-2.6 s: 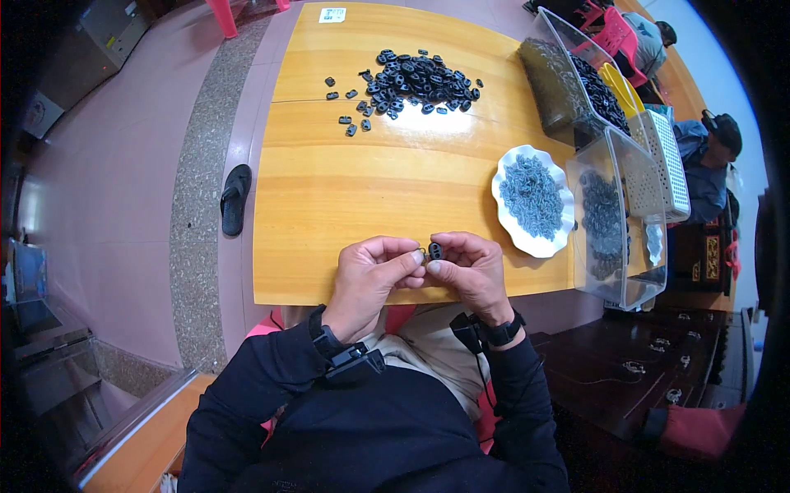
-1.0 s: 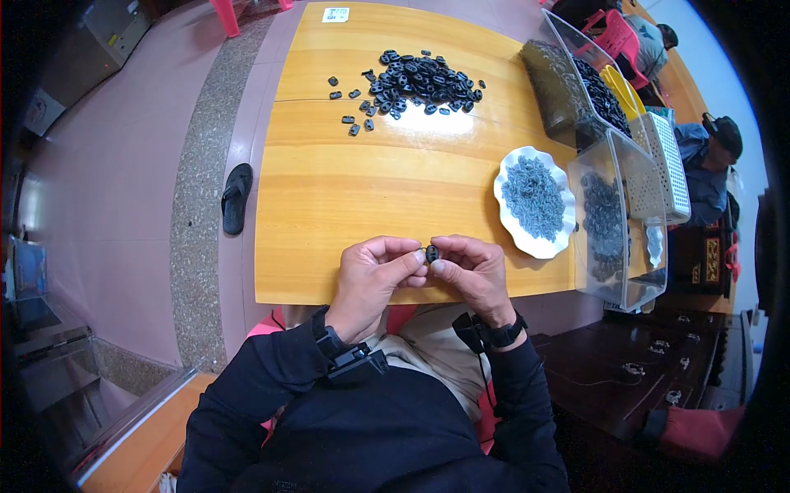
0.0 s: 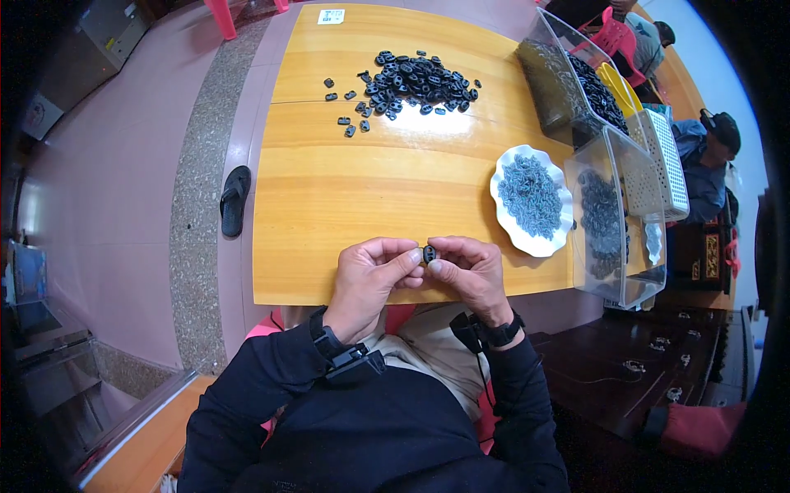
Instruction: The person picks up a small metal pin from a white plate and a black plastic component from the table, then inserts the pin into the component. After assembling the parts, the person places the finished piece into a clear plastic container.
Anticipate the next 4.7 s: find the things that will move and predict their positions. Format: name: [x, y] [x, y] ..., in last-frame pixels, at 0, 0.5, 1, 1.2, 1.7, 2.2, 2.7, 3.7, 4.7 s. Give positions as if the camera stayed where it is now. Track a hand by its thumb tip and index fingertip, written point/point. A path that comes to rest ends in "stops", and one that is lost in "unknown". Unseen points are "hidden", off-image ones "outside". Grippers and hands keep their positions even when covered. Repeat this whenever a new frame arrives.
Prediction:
black oval plastic housing: [430, 254] [430, 254] [429, 252] [429, 253] [432, 253] [432, 258] [431, 260] [436, 257] [594, 252]
right hand: [432, 266]/[429, 243] [433, 266]/[429, 242] [432, 266]/[429, 241] [430, 266]/[427, 241] [436, 265]/[431, 241] [436, 270]/[433, 244] [435, 272]/[432, 249] [439, 271]/[435, 247] [593, 265]/[599, 249]

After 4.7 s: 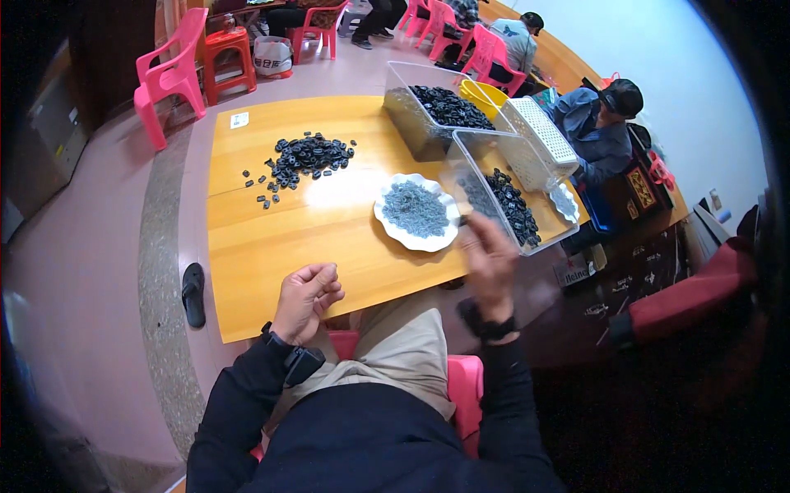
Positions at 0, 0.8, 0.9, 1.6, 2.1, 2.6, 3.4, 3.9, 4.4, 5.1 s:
small black plastic insert: hidden hidden hidden hidden [321, 253] [334, 267] [339, 271] [344, 274] [348, 276] [350, 278]
small metal pin: hidden hidden hidden hidden hidden hidden hidden [400, 212] [349, 267] [351, 272]
left hand: [329, 266]/[332, 271] [334, 271]/[337, 272] [335, 270]/[338, 271] [334, 268]/[339, 268] [315, 255]/[318, 253] [327, 265]/[331, 265] [330, 268]/[335, 270] [339, 272]/[343, 268] [341, 271]/[351, 280] [344, 273]/[352, 280]
right hand: [467, 229]/[466, 216] [354, 192]/[354, 186] [343, 183]/[342, 174] [338, 194]/[347, 194] [327, 253]/[329, 250] [397, 222]/[399, 215] [412, 219]/[411, 218] [402, 216]/[402, 210] [354, 270]/[353, 260] [356, 274]/[353, 273]

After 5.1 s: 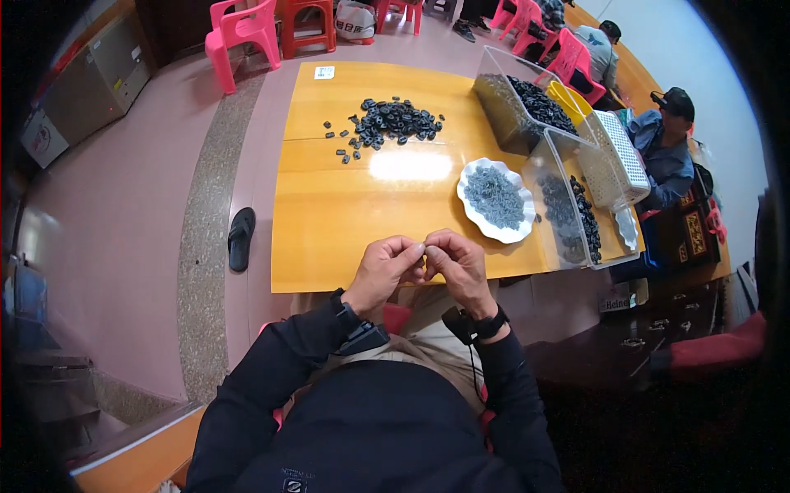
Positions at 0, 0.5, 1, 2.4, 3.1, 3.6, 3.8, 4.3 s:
small black plastic insert: [423, 253] [420, 250] [421, 252] [417, 254] [397, 229] [394, 227] stops
black oval plastic housing: hidden hidden hidden hidden hidden [403, 143] [403, 149] [414, 200]
left hand: [419, 246]/[424, 255] [413, 246]/[422, 243] [415, 249]/[417, 246] [414, 253]/[414, 249] [392, 228]/[394, 224] [389, 226]/[389, 223] stops
right hand: [429, 249]/[426, 248] [441, 244]/[434, 241] [433, 249]/[427, 246] [424, 253]/[421, 254] [425, 182]/[423, 186] [405, 144]/[411, 139] [409, 146]/[415, 144] [420, 202]/[414, 194]

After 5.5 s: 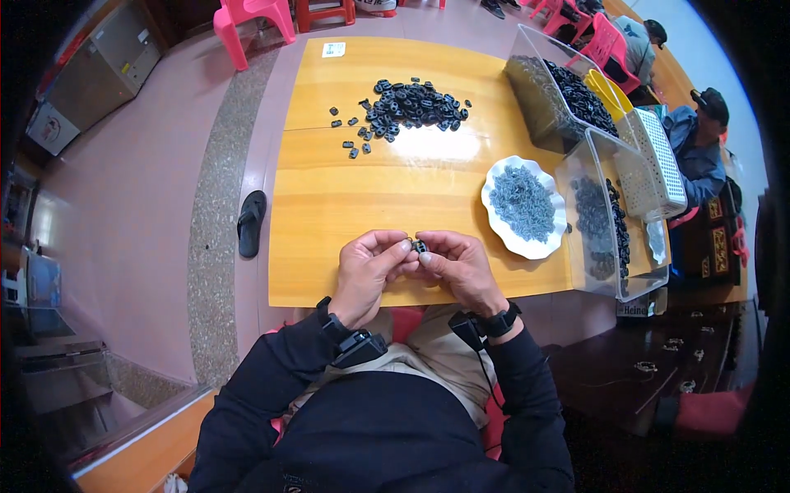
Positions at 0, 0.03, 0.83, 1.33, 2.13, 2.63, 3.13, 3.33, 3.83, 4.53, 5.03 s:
small black plastic insert: [410, 242] [410, 242] [424, 260] [416, 251] [417, 252] [416, 252] [417, 252] [416, 252] [418, 254] hidden hidden
black oval plastic housing: [420, 246] [421, 246] [431, 240] [433, 239] [428, 248] [427, 248] [428, 249] [427, 249] [426, 252] [426, 256] [427, 261]
left hand: [403, 244]/[406, 238] [403, 244]/[406, 238] [418, 260]/[424, 241] [410, 252]/[413, 243] [409, 251]/[411, 246] [408, 252]/[411, 246] [408, 251]/[410, 246] [408, 252]/[411, 246] [411, 254]/[415, 249] [414, 258]/[416, 252] [418, 263]/[418, 258]
right hand: [426, 255]/[418, 236] [426, 255]/[418, 236] [433, 250]/[429, 230] [434, 249]/[434, 227] [430, 260]/[427, 238] [430, 262]/[425, 238] [431, 260]/[424, 239] [431, 260]/[424, 239] [429, 263]/[423, 243] [429, 268]/[424, 247] [430, 272]/[423, 251]

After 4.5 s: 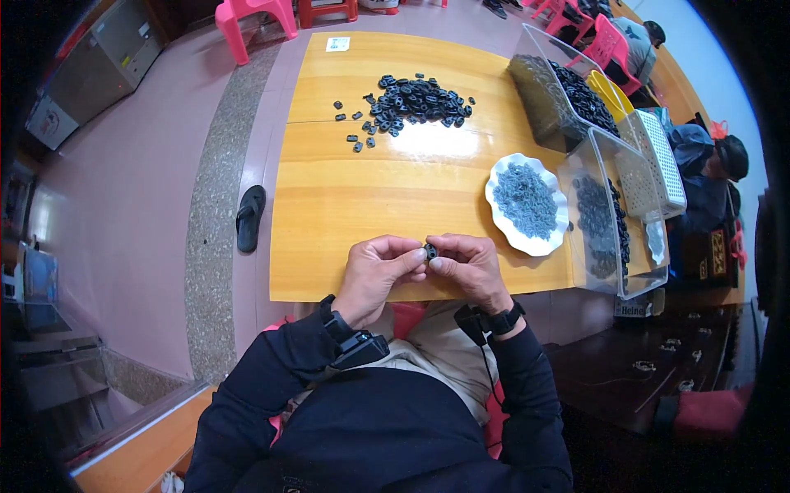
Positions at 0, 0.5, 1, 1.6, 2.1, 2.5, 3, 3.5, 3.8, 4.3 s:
black oval plastic housing: [430, 251] [431, 257] [430, 247] [432, 251] [429, 247] [432, 250] [430, 245] [439, 250] [517, 244] [640, 228]
right hand: [433, 263]/[427, 242] [434, 267]/[427, 246] [434, 259]/[427, 240] [437, 261]/[430, 241] [431, 257]/[427, 238] [433, 262]/[429, 242] [434, 258]/[427, 238] [441, 260]/[442, 240] [516, 256]/[520, 243] [644, 235]/[646, 229]

